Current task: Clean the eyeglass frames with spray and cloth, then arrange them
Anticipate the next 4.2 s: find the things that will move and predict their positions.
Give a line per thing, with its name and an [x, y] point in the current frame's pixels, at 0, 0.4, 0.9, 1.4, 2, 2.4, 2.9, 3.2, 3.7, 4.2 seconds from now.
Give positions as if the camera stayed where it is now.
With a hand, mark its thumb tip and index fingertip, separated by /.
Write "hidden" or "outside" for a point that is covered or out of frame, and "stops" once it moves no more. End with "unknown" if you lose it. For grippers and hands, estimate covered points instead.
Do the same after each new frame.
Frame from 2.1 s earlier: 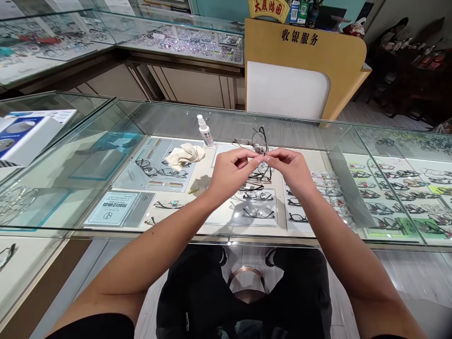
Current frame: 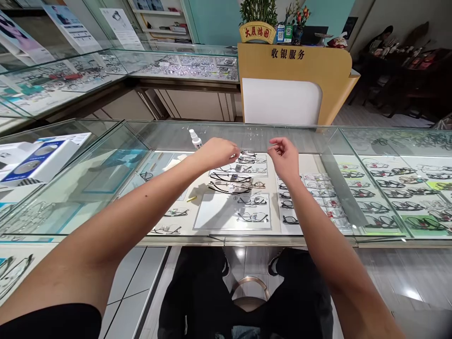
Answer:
thin dark-rimmed eyeglasses: [245, 155] [246, 157] [245, 155] [243, 134] [246, 149] [247, 151] [247, 148] [247, 149] [249, 151] [229, 138]
left hand: [234, 156]/[232, 161] [234, 157]/[232, 162] [238, 149]/[240, 151] [240, 136]/[239, 139] [246, 154]/[244, 157] [248, 157]/[246, 156] [242, 155]/[240, 157] [245, 160]/[241, 163] [250, 159]/[247, 162] [232, 142]/[231, 146]
right hand: [270, 149]/[270, 144] [269, 151]/[269, 144] [269, 151]/[267, 145] [271, 148]/[265, 148] [247, 154]/[252, 159] [247, 155]/[253, 160] [267, 148]/[267, 151] [279, 141]/[280, 141] [253, 150]/[258, 156] [269, 148]/[270, 151]

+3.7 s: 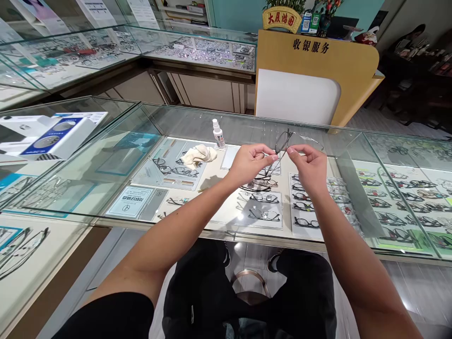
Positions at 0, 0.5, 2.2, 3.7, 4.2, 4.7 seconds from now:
thin dark-rimmed eyeglasses: [280, 149] [261, 132] [290, 147] [281, 151] [288, 145] [296, 141]
small white spray bottle: [218, 134] [218, 134] [218, 133] [258, 150] [261, 158] [217, 122]
left hand: [281, 157]/[275, 160] [265, 137]/[259, 141] [224, 137]/[214, 124] [264, 135]/[257, 159] [275, 150]/[259, 167] [225, 131]/[222, 127]
right hand: [286, 148]/[286, 154] [298, 147]/[298, 150] [286, 151]/[281, 157] [283, 155]/[270, 158] [292, 149]/[279, 149] [300, 145]/[287, 144]

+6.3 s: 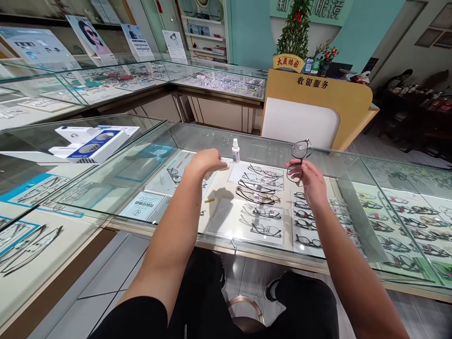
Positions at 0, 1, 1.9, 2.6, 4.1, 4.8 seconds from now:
thin dark-rimmed eyeglasses: [298, 161] [299, 161] [294, 162] [276, 175] [278, 171] [278, 171]
cream cleaning cloth: [209, 173] [274, 158] [262, 156] [280, 156] [291, 155] [294, 158]
left hand: [228, 168]/[220, 163] [264, 156]/[261, 135] [260, 140]/[256, 142] [275, 162]/[265, 157] [279, 160]/[276, 172] [285, 168]/[278, 166]
right hand: [301, 164]/[291, 163] [302, 163]/[291, 163] [298, 165]/[287, 166] [282, 178]/[268, 186] stops

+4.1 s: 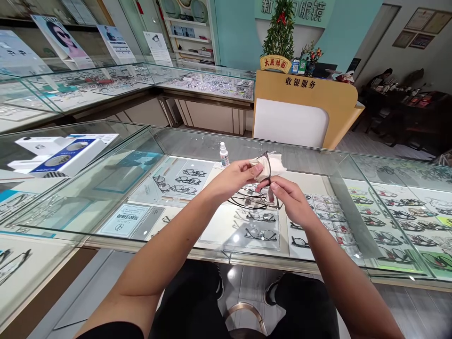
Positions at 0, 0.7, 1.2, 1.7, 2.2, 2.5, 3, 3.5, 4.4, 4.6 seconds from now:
thin dark-rimmed eyeglasses: [267, 176] [267, 176] [266, 176] [263, 177] [266, 176] [264, 178] [264, 178] [265, 179] [271, 171] [274, 184]
cream cleaning cloth: [269, 166] [268, 168] [267, 166] [266, 169] [267, 167] [266, 169] [267, 170] [266, 171] [256, 180] [258, 189]
left hand: [266, 164]/[265, 177] [273, 173]/[266, 170] [264, 160]/[264, 166] [271, 169]/[264, 169] [272, 180]/[267, 168] [264, 162]/[262, 171] [268, 168]/[262, 171] [270, 171]/[262, 171] [254, 160]/[255, 169] [257, 169]/[257, 181]
right hand: [271, 184]/[257, 190] [270, 184]/[257, 191] [272, 180]/[260, 185] [267, 183]/[258, 191] [271, 180]/[263, 187] [266, 184]/[258, 188] [265, 186]/[259, 190] [266, 186]/[260, 188] [283, 182]/[275, 180] [288, 190]/[272, 191]

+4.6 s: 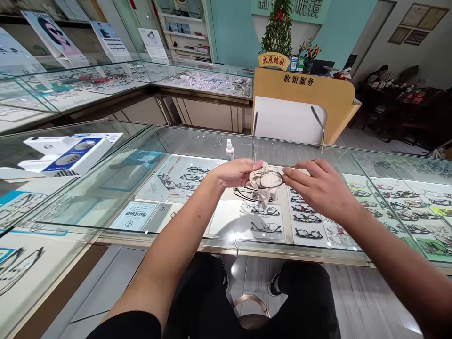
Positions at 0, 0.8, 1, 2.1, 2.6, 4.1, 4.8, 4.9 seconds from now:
thin dark-rimmed eyeglasses: [281, 175] [273, 177] [272, 157] [274, 159] [273, 160] [284, 163] [276, 169] [274, 169]
cream cleaning cloth: [266, 181] [267, 193] [270, 171] [272, 175] [272, 175] hidden [265, 185] [266, 184]
left hand: [265, 162]/[264, 174] [269, 180]/[265, 186] [271, 162]/[269, 168] [278, 172]/[271, 172] [281, 176]/[272, 173] unknown
right hand: [295, 180]/[280, 182] [286, 180]/[268, 185] [289, 163]/[284, 155] [276, 160]/[274, 165] [276, 161]/[273, 166] [296, 157]/[287, 154] [286, 167]/[271, 167] [284, 168]/[270, 168]

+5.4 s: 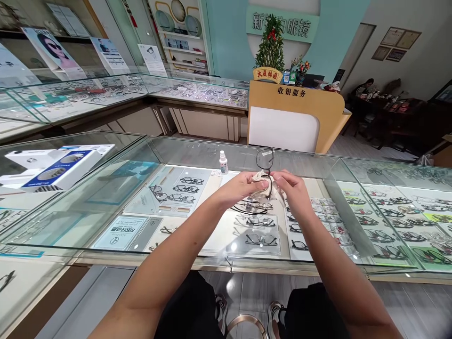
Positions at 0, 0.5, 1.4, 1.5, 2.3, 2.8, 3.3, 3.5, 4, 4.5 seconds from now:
thin dark-rimmed eyeglasses: [265, 170] [273, 170] [270, 167] [272, 169] stops
cream cleaning cloth: [264, 183] [269, 184] [268, 185] [268, 187] [269, 190] [264, 190] [272, 188] stops
left hand: [271, 183]/[271, 188] [274, 176]/[273, 181] [273, 177]/[271, 177] [273, 176]/[271, 175] [273, 177]/[275, 176] [273, 179]/[274, 176] [273, 185]/[276, 182] [277, 186]/[275, 179] [267, 171]/[270, 180] [276, 184]/[276, 177]

